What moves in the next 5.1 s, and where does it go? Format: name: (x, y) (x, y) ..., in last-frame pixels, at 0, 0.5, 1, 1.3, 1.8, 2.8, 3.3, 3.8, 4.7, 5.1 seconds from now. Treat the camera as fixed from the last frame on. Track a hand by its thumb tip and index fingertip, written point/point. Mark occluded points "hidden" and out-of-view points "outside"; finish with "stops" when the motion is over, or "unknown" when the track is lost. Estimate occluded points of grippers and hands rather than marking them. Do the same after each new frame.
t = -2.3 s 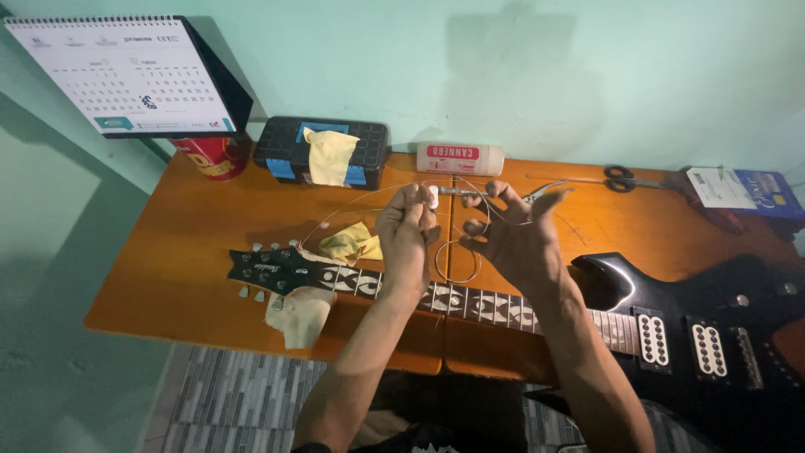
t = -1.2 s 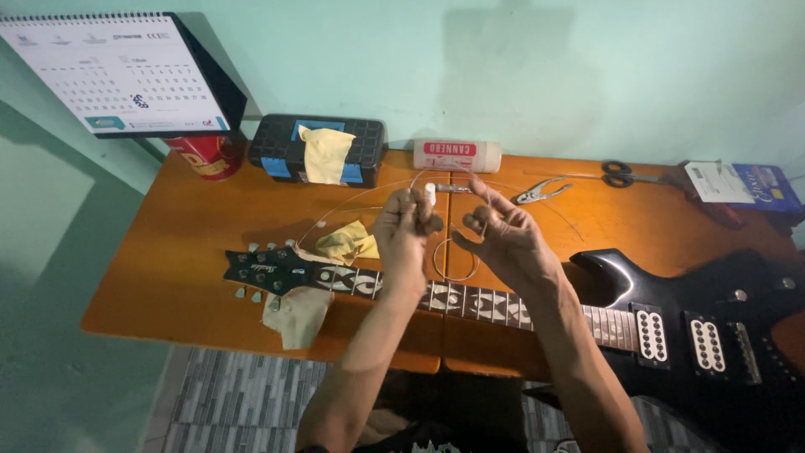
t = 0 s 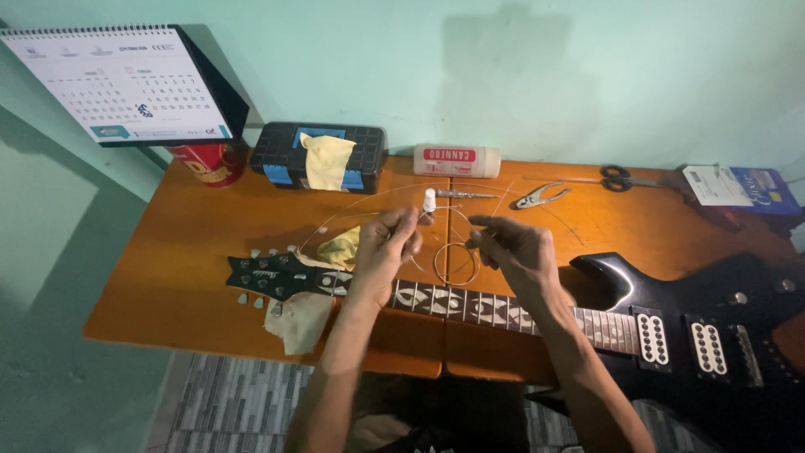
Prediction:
thin metal guitar string: (443, 239) (448, 239) (453, 249) (453, 253) (457, 256) (456, 263) (456, 260) (455, 260) (456, 261) (460, 256)
left hand: (416, 210)/(430, 222) (413, 211)/(425, 219) (434, 223)/(442, 242) (452, 247)/(454, 238) (437, 234)/(450, 230) (451, 251)/(463, 242) (441, 247)/(455, 237) (438, 246)/(464, 243) (455, 264)/(457, 240) (446, 252)/(458, 235)
right hand: (476, 235)/(473, 221) (507, 206)/(517, 180) (475, 233)/(452, 233) (487, 225)/(489, 217) (489, 228)/(485, 204) (482, 222)/(468, 247) (481, 247)/(467, 231) (479, 252)/(465, 242) (485, 250)/(466, 248) (480, 241)/(491, 213)

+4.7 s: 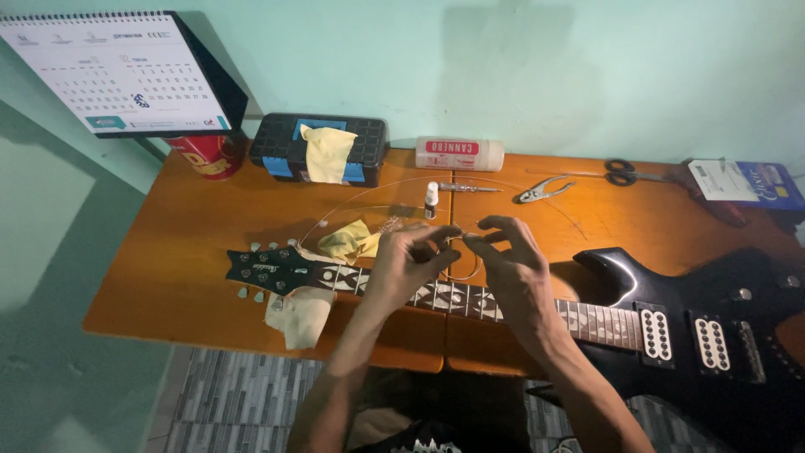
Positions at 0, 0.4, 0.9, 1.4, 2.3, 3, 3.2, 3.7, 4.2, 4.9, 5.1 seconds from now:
thin metal guitar string: (458, 257) (462, 252) (459, 255) (459, 256) (457, 262) (463, 272) (461, 266) (461, 267) (459, 265) (462, 260) (466, 260)
left hand: (457, 260)/(460, 235) (448, 248)/(460, 230) (450, 242)/(463, 235) (456, 241)/(462, 233) (454, 253)/(456, 249) (456, 255)/(458, 247) (453, 251)/(459, 245) (452, 256)/(459, 244) (456, 267)/(455, 250) (451, 257)/(448, 242) (459, 264)/(452, 245)
right hand: (488, 246)/(468, 244) (483, 237)/(495, 208) (473, 243)/(466, 238) (477, 246)/(467, 233) (477, 265)/(456, 269) (479, 254)/(469, 257) (478, 258)/(498, 216) (488, 250)/(478, 226) (487, 248)/(478, 251) (493, 254)/(486, 254) (495, 255)/(501, 215)

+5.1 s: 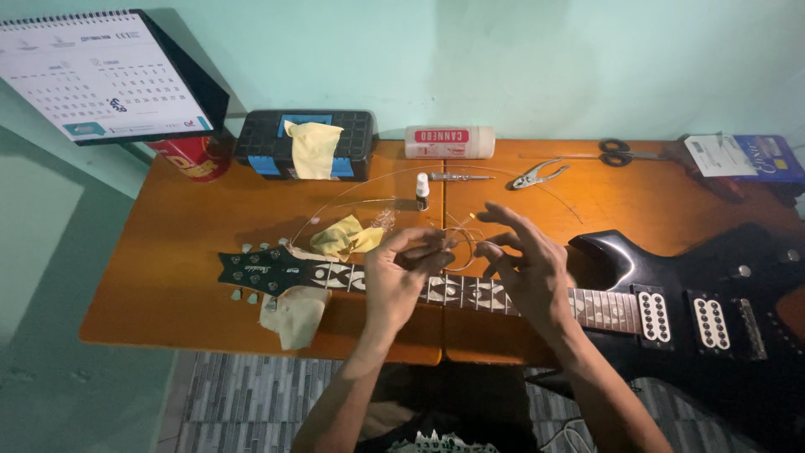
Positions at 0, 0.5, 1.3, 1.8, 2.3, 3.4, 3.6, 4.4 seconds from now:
left hand: (450, 256)/(442, 236) (444, 253)/(440, 233) (445, 255)/(444, 233) (457, 258)/(455, 246) (446, 253)/(454, 243) (453, 249)/(451, 237) (456, 256)/(451, 245) (400, 225)/(401, 214)
right hand: (486, 244)/(489, 204) (480, 248)/(467, 216) (479, 242)/(476, 228) (484, 249)/(470, 256) (489, 260)/(481, 266) (494, 252)/(486, 223) (480, 240)/(467, 231) (463, 221)/(464, 211)

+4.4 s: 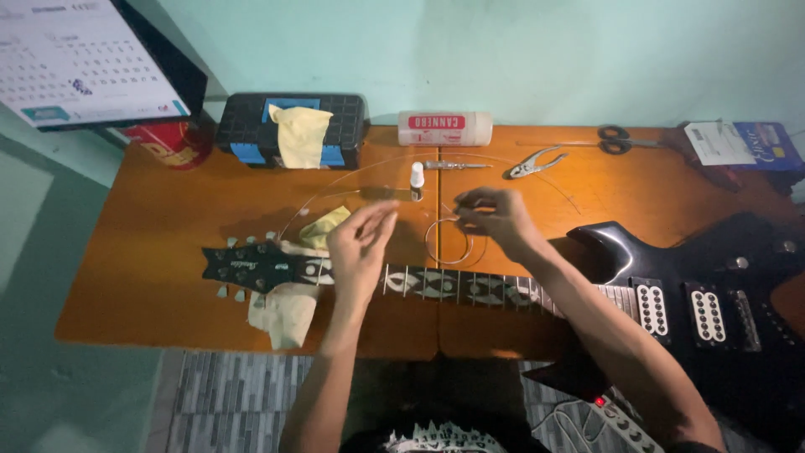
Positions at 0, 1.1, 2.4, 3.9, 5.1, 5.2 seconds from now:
thin metal guitar string: (434, 154) (439, 145) (469, 173) (450, 220) (422, 223) (432, 224)
left hand: (393, 218)/(394, 206) (382, 221)/(387, 210) (437, 133)/(444, 146) (467, 159)/(472, 177) (443, 187)/(430, 211) (441, 184)/(429, 205)
right hand: (458, 212)/(459, 201) (521, 141)/(517, 140) (496, 181)/(491, 184) (466, 168)/(466, 167) (459, 196)/(456, 167) (454, 201)/(447, 175)

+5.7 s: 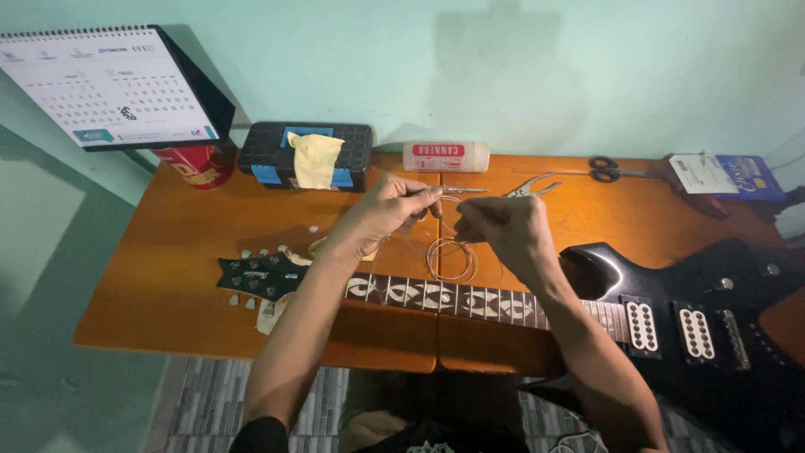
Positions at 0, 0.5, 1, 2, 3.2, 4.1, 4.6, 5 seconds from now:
thin metal guitar string: (460, 233) (459, 219) (462, 216) (475, 207) (472, 216) (462, 232) (454, 205) (453, 215)
left hand: (437, 190)/(439, 212) (448, 182)/(452, 204) (451, 178)/(454, 203) (455, 190)/(463, 219) (448, 195)/(454, 213) (460, 220)/(466, 221) (424, 188)/(439, 197) (420, 194)/(438, 200)
right hand: (458, 214)/(455, 205) (464, 208)/(485, 173) (484, 188)/(464, 191) (493, 190)/(486, 168) (494, 184)/(500, 164) (470, 218)/(475, 238) (496, 199)/(487, 173) (491, 200)/(486, 190)

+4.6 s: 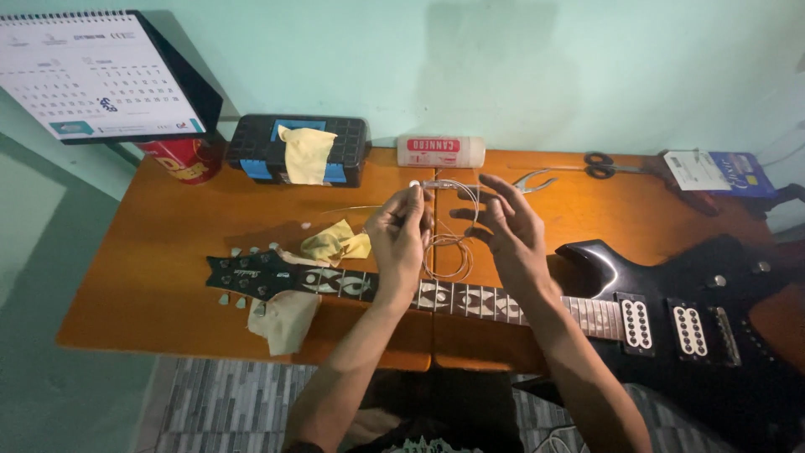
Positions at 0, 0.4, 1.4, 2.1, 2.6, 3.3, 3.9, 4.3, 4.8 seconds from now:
thin metal guitar string: (449, 210) (448, 220) (455, 241) (452, 232) (450, 227) (445, 252) stops
left hand: (418, 189)/(433, 199) (414, 195)/(432, 202) (446, 214)/(452, 211) (438, 212)/(449, 210) (434, 204)/(449, 196) (382, 213)/(391, 203) (370, 219)/(379, 211) (353, 218)/(363, 208) (363, 223)/(360, 215)
right hand: (491, 201)/(482, 174) (486, 202)/(481, 192) (471, 230)/(467, 217) (489, 221)/(461, 213) (482, 219)/(480, 192) (457, 238)/(455, 232) (510, 233)/(510, 229) (507, 233)/(514, 226) (503, 229)/(512, 227)

